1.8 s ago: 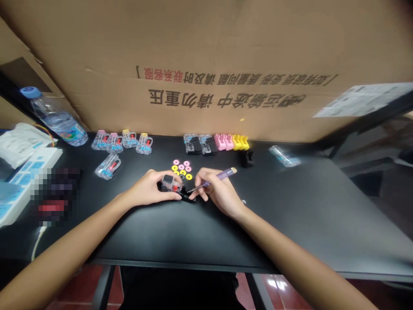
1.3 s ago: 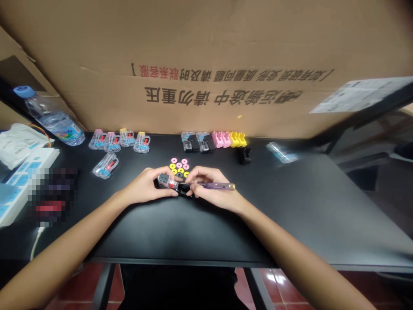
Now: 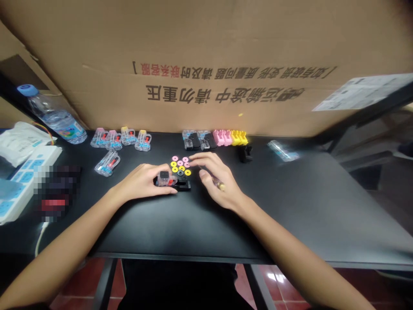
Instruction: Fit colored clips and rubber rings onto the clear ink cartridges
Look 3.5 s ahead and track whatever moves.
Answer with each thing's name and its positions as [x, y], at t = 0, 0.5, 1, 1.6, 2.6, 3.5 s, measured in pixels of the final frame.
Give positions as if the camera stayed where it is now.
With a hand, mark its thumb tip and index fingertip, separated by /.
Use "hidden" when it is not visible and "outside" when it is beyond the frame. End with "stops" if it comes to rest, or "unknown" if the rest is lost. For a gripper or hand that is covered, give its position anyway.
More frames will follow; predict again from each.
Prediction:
purple screwdriver: [216, 183] [201, 188] [209, 183] [207, 189] [248, 145] [193, 151]
clear ink cartridge: [166, 178] [171, 166] [171, 168] [172, 170] [148, 178] hidden
black plastic clip: [183, 185] [182, 175] [184, 179] [189, 176] [241, 154] [235, 153]
left hand: [177, 191]/[168, 180] [176, 177]/[172, 167] unknown
right hand: [202, 169]/[189, 169] [187, 179]/[183, 177] [188, 176]/[186, 172] [192, 177]/[194, 184] [242, 145]/[244, 150] [193, 149]/[187, 138]

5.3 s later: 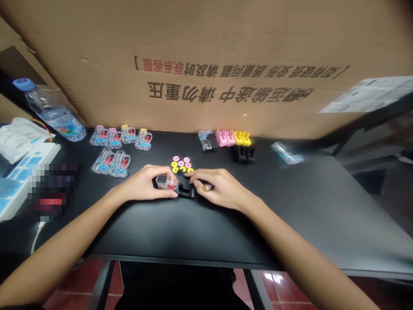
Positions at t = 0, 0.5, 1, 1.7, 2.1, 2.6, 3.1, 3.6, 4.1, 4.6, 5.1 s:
purple screwdriver: [206, 187] [218, 174] [209, 171] [209, 170] [209, 181] [210, 182] [207, 178] [210, 176] [222, 176] [200, 179] [206, 180]
clear ink cartridge: [167, 183] [167, 181] [168, 180] [168, 179] [167, 179] [168, 180] [167, 178] [166, 179] [157, 165] [155, 158] [170, 166]
black plastic clip: [186, 190] [186, 187] [186, 187] [186, 187] [184, 184] [184, 183] [183, 179] [183, 180] [180, 166] [176, 160] [183, 173]
black rubber ring: hidden hidden hidden hidden hidden hidden hidden [173, 195] [173, 195] [177, 181] hidden
left hand: [177, 195]/[171, 186] [179, 193]/[178, 180] [179, 193]/[180, 177] [179, 193]/[180, 177] [178, 191]/[180, 176] [178, 192]/[180, 177] [178, 190]/[180, 173] [178, 192]/[183, 171] [171, 172]/[169, 160] [169, 165]/[161, 154] [177, 178]/[174, 165]
right hand: [197, 181]/[193, 188] [219, 158]/[202, 167] [190, 171]/[192, 172] [192, 166]/[190, 179] [193, 182]/[187, 188] [191, 181]/[186, 189] [187, 172]/[185, 185] [191, 170]/[186, 181] [198, 166]/[195, 178] [184, 176]/[182, 182] [192, 171]/[186, 169]

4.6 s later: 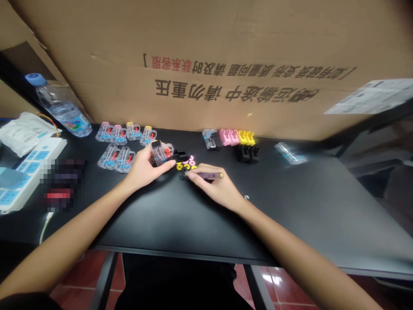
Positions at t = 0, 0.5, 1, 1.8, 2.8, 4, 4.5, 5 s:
purple screwdriver: [205, 176] [212, 177] [205, 181] [212, 186] [247, 150] [215, 159] [217, 161] [210, 191]
clear ink cartridge: [163, 153] [177, 162] [180, 163] [187, 173] [162, 150] hidden hidden [135, 157]
clear ink cartridge: [209, 138] [209, 138] [209, 138] [209, 138] [209, 138] [208, 147] [206, 147] [186, 174]
black plastic clip: [181, 158] [188, 170] [189, 172] [197, 182] [236, 151] hidden hidden [241, 153]
black plastic clip: [217, 139] [217, 139] [217, 139] [217, 139] [217, 139] [216, 151] [218, 152] [200, 176]
left hand: [174, 162]/[167, 151] [182, 174]/[179, 162] [182, 174]/[181, 162] [184, 183]/[187, 170] [166, 158]/[167, 136] [156, 160]/[146, 169] [154, 153]/[147, 158] [183, 175]/[190, 170]
right hand: [189, 172]/[187, 179] [198, 168]/[192, 165] [192, 178]/[189, 176] [196, 175]/[197, 180] [244, 150]/[243, 153] [208, 156]/[213, 146] [212, 156]/[213, 142] [187, 188]/[186, 168]

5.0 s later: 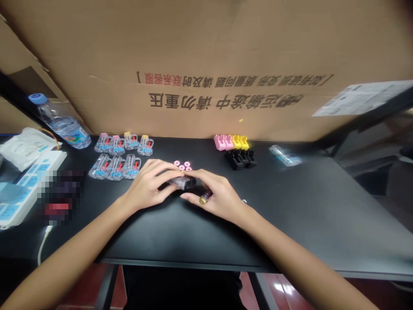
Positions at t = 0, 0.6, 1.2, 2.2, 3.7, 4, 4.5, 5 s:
purple screwdriver: [205, 197] [209, 192] [215, 179] [221, 175] [208, 186] [205, 181] [208, 182] [208, 184]
clear ink cartridge: [179, 182] [164, 179] [167, 178] [168, 187] [167, 185] stops
black plastic clip: [192, 183] [187, 183] [184, 184] [187, 192] [186, 193] [185, 191] stops
left hand: [179, 183]/[185, 177] [179, 190]/[169, 180] [178, 188]/[173, 176] [179, 198]/[180, 185] [180, 197]/[180, 184] [180, 196]/[180, 182] stops
right hand: [182, 195]/[181, 175] [188, 188]/[186, 178] [203, 170]/[196, 169] [211, 162]/[199, 174] [194, 184]/[189, 188] [189, 180]/[186, 185] [190, 182]/[188, 189] [190, 184]/[186, 190]

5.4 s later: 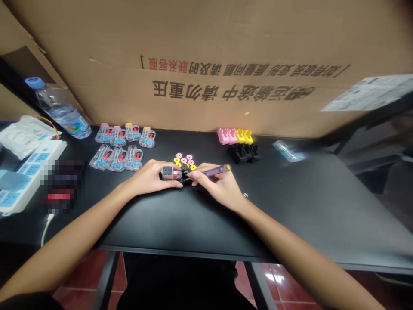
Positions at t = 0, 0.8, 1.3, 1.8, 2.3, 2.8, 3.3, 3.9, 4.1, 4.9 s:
purple screwdriver: [210, 172] [198, 181] [223, 167] [206, 177] [210, 176] [207, 182] [235, 155] [259, 142] [281, 138] [261, 142]
clear ink cartridge: [171, 173] [147, 145] [169, 154] [178, 162] [178, 161] [184, 168] [155, 152] [157, 160] [159, 164] [155, 163]
black plastic clip: [187, 179] [168, 146] [184, 161] [189, 172] [188, 174] [194, 179] [223, 154] [229, 153] stops
left hand: [182, 186]/[183, 170] [167, 147]/[157, 145] [178, 164]/[172, 155] [181, 172]/[181, 164] [179, 168]/[181, 163] [180, 174]/[186, 168] [160, 155]/[163, 137] [163, 161]/[160, 154] [167, 166]/[167, 164] [162, 163]/[162, 165]
right hand: [191, 171]/[193, 184] [185, 183]/[183, 187] [210, 158]/[200, 162] [190, 177]/[188, 174] [193, 172]/[190, 165] [196, 174]/[191, 177] [227, 154]/[231, 161] [249, 138]/[255, 151] [271, 130]/[267, 146] [251, 138]/[252, 149]

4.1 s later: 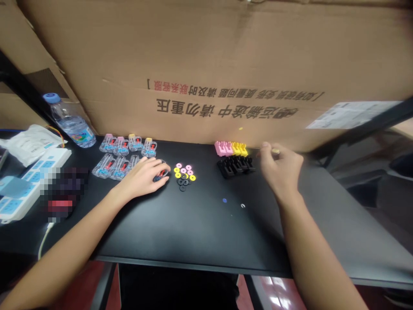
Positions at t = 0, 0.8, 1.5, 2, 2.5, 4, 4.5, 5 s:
purple screwdriver: [271, 152] [254, 155] [267, 165] [263, 171] hidden [266, 172] stops
clear ink cartridge: [161, 173] [157, 172] [153, 168] [151, 164] stops
left hand: [167, 176]/[168, 174] [163, 173]/[163, 175] [167, 170]/[156, 178] [180, 189]/[184, 185] [179, 188]/[178, 190] [175, 184]/[179, 185] [173, 183]/[179, 185] [175, 186]/[180, 189]
right hand: [262, 145]/[260, 159] [245, 151]/[247, 162] [262, 167]/[258, 166] [263, 166]/[259, 166] [247, 155]/[244, 156] [191, 196]/[181, 186] [191, 200]/[182, 190] [197, 193]/[189, 194]

